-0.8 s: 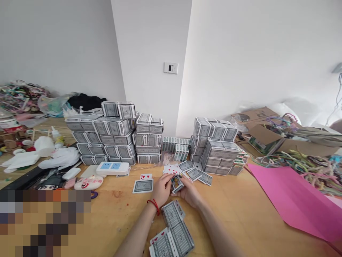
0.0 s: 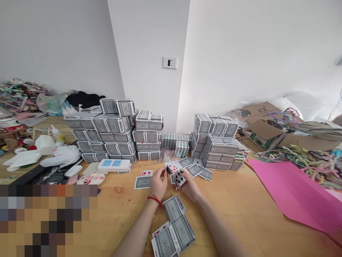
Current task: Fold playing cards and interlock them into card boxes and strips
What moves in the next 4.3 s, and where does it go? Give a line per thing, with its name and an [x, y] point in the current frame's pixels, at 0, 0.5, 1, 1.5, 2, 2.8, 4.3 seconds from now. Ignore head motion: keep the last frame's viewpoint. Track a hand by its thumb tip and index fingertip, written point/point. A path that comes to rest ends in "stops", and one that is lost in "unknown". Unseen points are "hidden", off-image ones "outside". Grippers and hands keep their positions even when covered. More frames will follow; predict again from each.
folded playing card unit: [179, 179] [178, 176] [185, 173] [183, 176] [178, 177] stops
left hand: [166, 172]/[168, 170] [164, 172]/[165, 170] [174, 180]/[172, 177] [178, 189]/[177, 187] [175, 187]/[175, 186] stops
right hand: [181, 173]/[176, 174] [185, 174]/[182, 171] [191, 172]/[190, 170] [189, 173]/[188, 173] [183, 177]/[184, 177] [178, 180]/[181, 181] [177, 179]/[183, 183]

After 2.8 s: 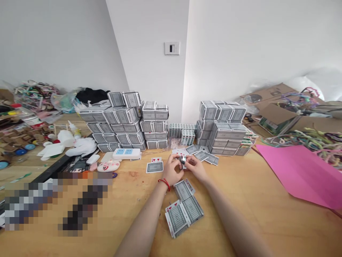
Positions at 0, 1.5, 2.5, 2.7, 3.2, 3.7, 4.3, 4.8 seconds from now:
left hand: [181, 171]/[181, 170] [181, 170]/[182, 169] [183, 171]/[183, 171] [184, 171]/[183, 170] [184, 171]/[184, 171] [182, 172]/[184, 159] [184, 174]/[184, 161] [185, 172]/[183, 155]
right hand: [185, 163]/[188, 165] [184, 163]/[189, 166] [185, 161]/[188, 164] [186, 160]/[186, 158] [186, 160]/[184, 158] [185, 163]/[183, 158] [184, 165]/[184, 165] [184, 163]/[184, 160]

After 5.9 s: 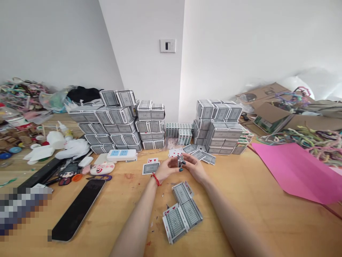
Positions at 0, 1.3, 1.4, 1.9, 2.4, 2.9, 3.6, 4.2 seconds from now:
left hand: [181, 171]/[181, 160] [182, 174]/[180, 159] [182, 174]/[180, 159] [182, 173]/[180, 159] [181, 172]/[179, 157] [175, 168]/[177, 156] stops
right hand: [184, 163]/[183, 155] [185, 166]/[183, 155] [185, 166]/[183, 155] [184, 166]/[182, 155] [186, 161]/[183, 153] [183, 162]/[179, 164] stops

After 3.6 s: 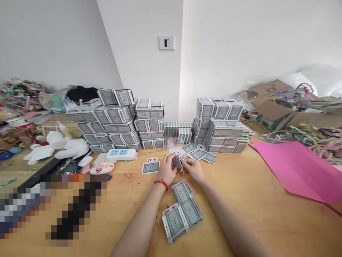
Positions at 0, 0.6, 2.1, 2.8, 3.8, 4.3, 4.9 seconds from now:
folded playing card unit: [177, 161] [179, 162] [178, 163] [181, 165] [180, 163] [194, 149] [189, 148]
pair of playing cards (face card and red number card): [175, 151] [175, 151] [175, 151] [175, 151] [175, 151] [175, 151] [181, 155]
left hand: [174, 167]/[177, 156] [174, 167]/[179, 156] [177, 160]/[176, 157] [179, 161]/[179, 164] [176, 160]/[175, 170] [174, 160]/[176, 160] [174, 163]/[176, 158]
right hand: [181, 162]/[181, 166] [184, 160]/[181, 164] [181, 163]/[180, 164] [185, 158]/[183, 168] [183, 158]/[182, 164] [194, 154]/[192, 157] [188, 158]/[190, 156]

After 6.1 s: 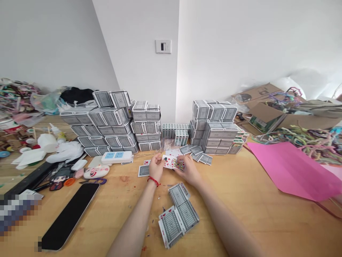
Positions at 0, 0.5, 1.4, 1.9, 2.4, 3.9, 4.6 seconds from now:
left hand: [166, 160]/[162, 155] [165, 160]/[162, 159] [172, 164]/[171, 157] [170, 163]/[168, 156] [172, 164]/[169, 153] [172, 162]/[171, 159] [172, 161]/[172, 159]
right hand: [176, 169]/[178, 162] [181, 162]/[184, 155] [170, 176]/[172, 159] [171, 176]/[175, 155] [173, 172]/[179, 152] [180, 160]/[180, 161] [180, 160]/[180, 163]

